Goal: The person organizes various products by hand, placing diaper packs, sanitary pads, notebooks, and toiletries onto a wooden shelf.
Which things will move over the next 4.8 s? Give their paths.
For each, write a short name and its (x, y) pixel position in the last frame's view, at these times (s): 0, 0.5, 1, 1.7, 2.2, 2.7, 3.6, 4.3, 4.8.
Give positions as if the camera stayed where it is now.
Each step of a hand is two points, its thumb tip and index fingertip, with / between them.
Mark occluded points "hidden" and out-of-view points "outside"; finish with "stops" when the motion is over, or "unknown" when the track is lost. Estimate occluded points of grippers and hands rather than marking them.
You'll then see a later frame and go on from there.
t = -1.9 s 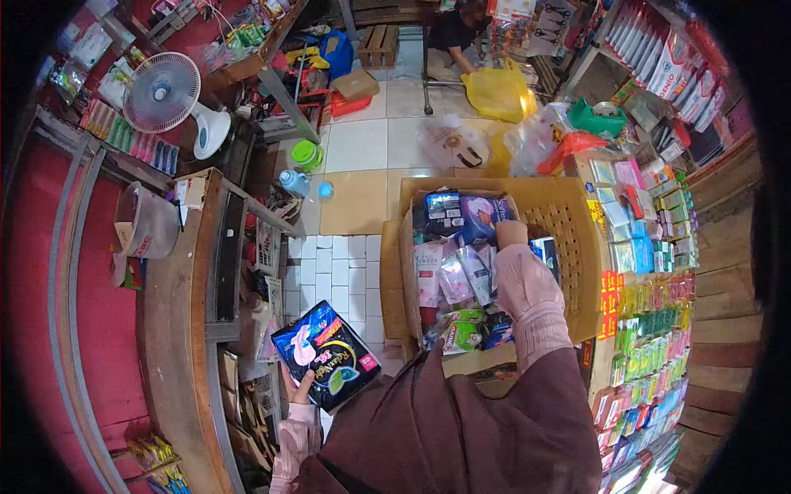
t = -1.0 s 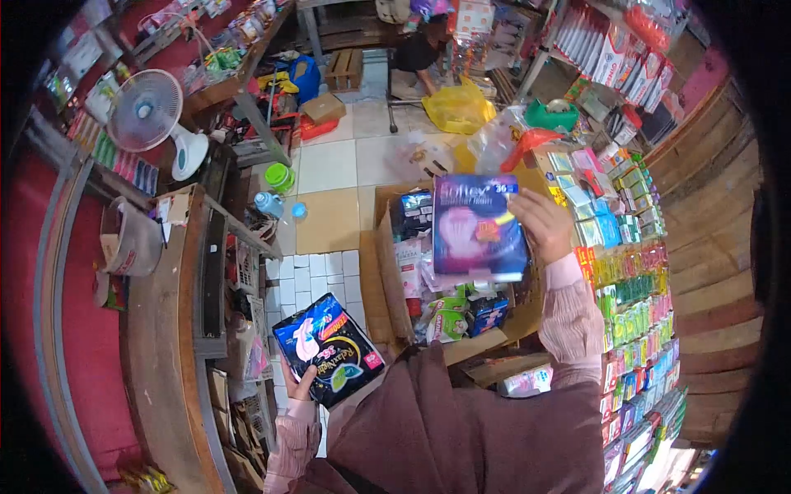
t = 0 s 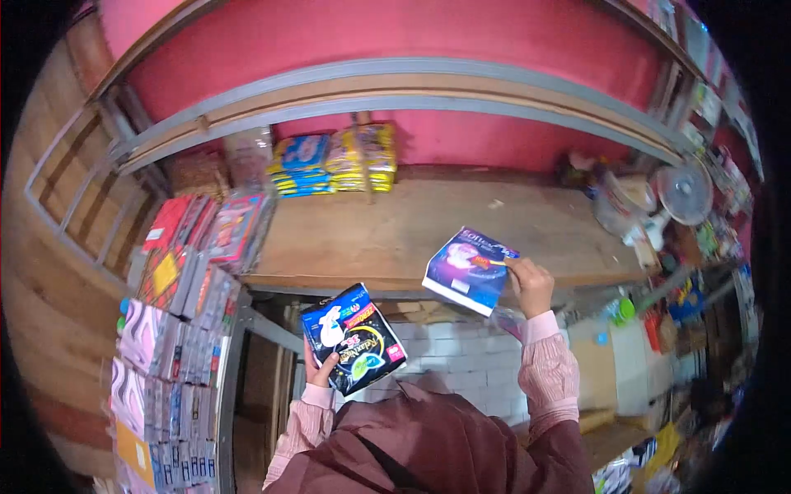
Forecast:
black Relax Night sanitary pad pack: (353, 338) (357, 307) (343, 260) (299, 237) stops
purple Softex sanitary pad pack: (470, 270) (473, 269) (476, 266) (476, 266) (478, 268) (414, 254) (345, 184) (315, 189) (321, 190)
left hand: (334, 353)/(310, 330) (344, 320)/(318, 287) (304, 236)/(305, 212) (314, 248)/(308, 223) (317, 257)/(311, 227) (316, 257)/(311, 229) (316, 253)/(310, 228) (316, 253)/(310, 227) (322, 255)/(319, 228)
right hand: (501, 268)/(499, 262) (462, 274)/(463, 255) (359, 245)/(356, 228) (331, 258)/(336, 255) (464, 283)/(479, 265) (422, 262)/(427, 244) (365, 183)/(366, 182) (324, 194)/(327, 182) (416, 278)/(420, 264)

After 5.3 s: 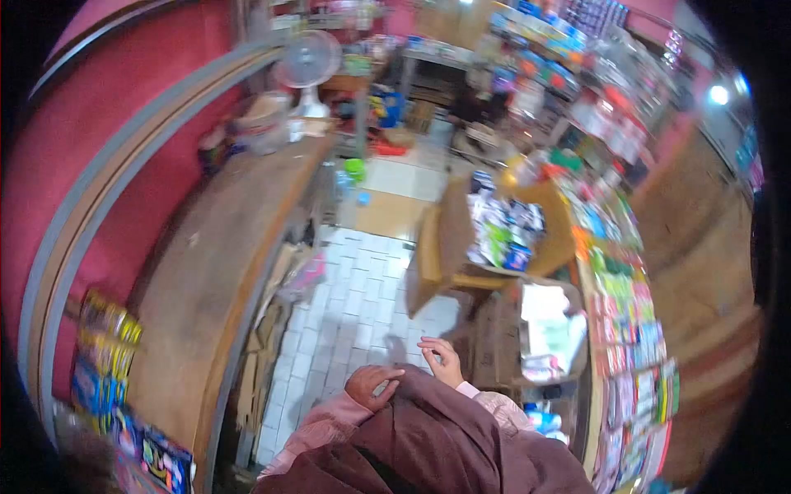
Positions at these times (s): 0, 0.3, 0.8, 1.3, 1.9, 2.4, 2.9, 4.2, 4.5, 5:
blue sanitary pad pack with moon logo: (519, 216) (519, 216) (519, 216) (519, 216) (521, 198) (489, 217) (494, 210) (388, 264) (307, 327) (273, 334)
blue sanitary pad pack with white edge: (535, 216) (535, 216) (535, 216) (535, 216) (535, 216) (534, 220) (528, 229) (446, 200) (355, 181) (272, 214)
left hand: (393, 381)/(399, 371) (447, 343)/(455, 337) (440, 252)/(445, 251) (461, 214)/(465, 209) (497, 199)/(489, 204) (486, 210)/(479, 208) (492, 201)/(485, 204) (371, 262)/(373, 262) (294, 335)/(291, 327) (274, 345)/(257, 344)
right hand: (424, 351)/(421, 346) (470, 336)/(466, 334) (458, 254)/(458, 253) (515, 212)/(523, 207) (524, 209)/(523, 201) (533, 224)/(541, 222) (533, 231)/(536, 234) (456, 205)/(461, 208) (375, 189)/(382, 184) (295, 205)/(292, 200)

